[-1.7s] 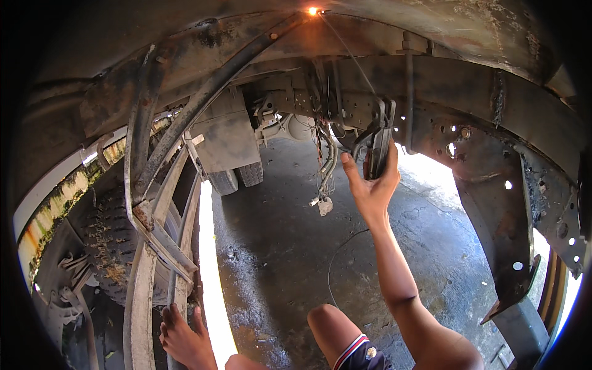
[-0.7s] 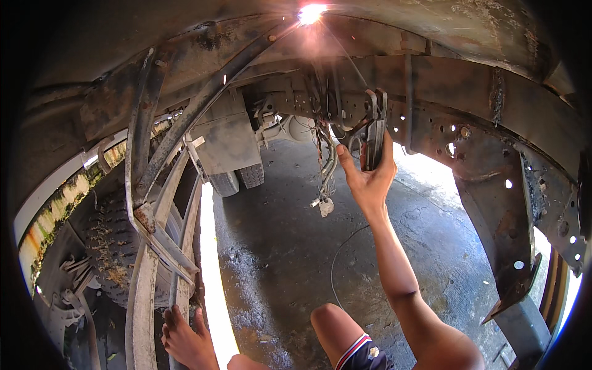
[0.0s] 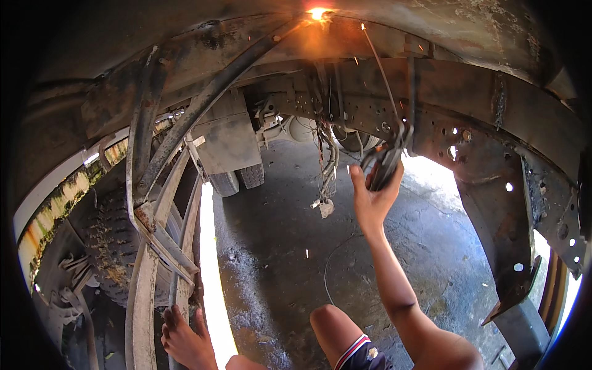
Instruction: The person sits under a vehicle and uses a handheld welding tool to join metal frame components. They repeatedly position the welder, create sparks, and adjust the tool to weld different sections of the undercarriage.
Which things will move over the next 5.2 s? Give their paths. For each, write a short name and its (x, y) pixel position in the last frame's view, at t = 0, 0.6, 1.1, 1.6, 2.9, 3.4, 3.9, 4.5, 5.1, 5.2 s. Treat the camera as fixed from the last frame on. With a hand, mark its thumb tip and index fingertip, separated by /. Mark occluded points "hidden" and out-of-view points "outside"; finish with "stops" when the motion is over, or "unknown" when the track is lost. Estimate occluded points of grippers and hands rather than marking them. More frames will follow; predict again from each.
black welding electrode holder with rod: (388, 161) (382, 249) (379, 254) (385, 260) (444, 316) (465, 282) (458, 265) (475, 260) (489, 224) (491, 220)
left hand: (194, 314)/(172, 311) (211, 317)/(198, 304) outside outside (321, 331)/(313, 331) (281, 296)/(288, 304) (324, 297)/(321, 292) (407, 232)/(403, 232) (441, 217)/(438, 219) (448, 211)/(444, 215)
right hand: (352, 168)/(383, 153) (356, 259)/(383, 240) (356, 269)/(378, 250) (364, 275)/(386, 255) (427, 324)/(448, 318) (449, 295)/(471, 280) (444, 273)/(457, 271) (463, 262)/(474, 262) (482, 223)/(490, 218) (487, 216)/(494, 209)

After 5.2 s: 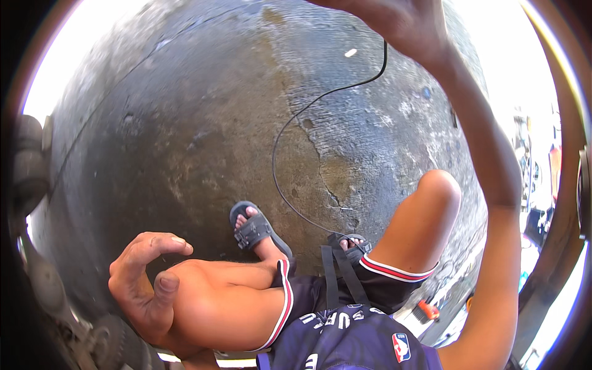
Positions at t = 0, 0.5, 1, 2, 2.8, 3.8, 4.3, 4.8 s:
black welding electrode holder with rod: outside hidden outside hidden (41, 186) hidden hidden hidden
left hand: (174, 289)/(166, 244) (89, 115)/(107, 107) (208, 127)/(219, 100) (183, 200)/(171, 192) (183, 189)/(166, 186) unknown

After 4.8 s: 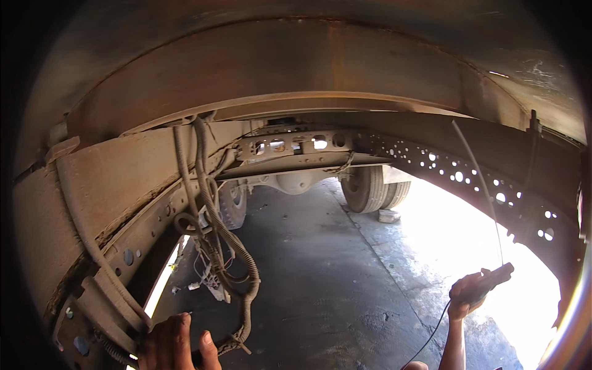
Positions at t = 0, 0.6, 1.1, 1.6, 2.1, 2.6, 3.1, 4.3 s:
black welding electrode holder with rod: (483, 285) (508, 243) (509, 265) (532, 280) (552, 294) (544, 276) (537, 258) (522, 226)
left hand: (200, 331)/(183, 316) (203, 324)/(186, 317) (205, 339)/(184, 334) (211, 339)/(188, 331) (213, 347)/(195, 336) (202, 339)/(191, 338) (206, 332)/(193, 328) unknown
right hand: (465, 294)/(485, 268) (493, 258)/(504, 227) (492, 287)/(500, 255) (512, 286)/(530, 265) (538, 294)/(552, 270) (511, 302)/(535, 265) (511, 273)/(537, 232) (500, 228)/(517, 206)

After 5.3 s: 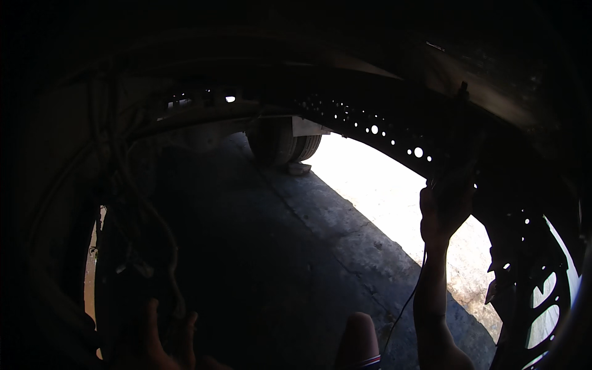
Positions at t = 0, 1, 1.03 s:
right hand: (420, 185)/(437, 157) (403, 188)/(431, 159) (407, 187)/(432, 159)

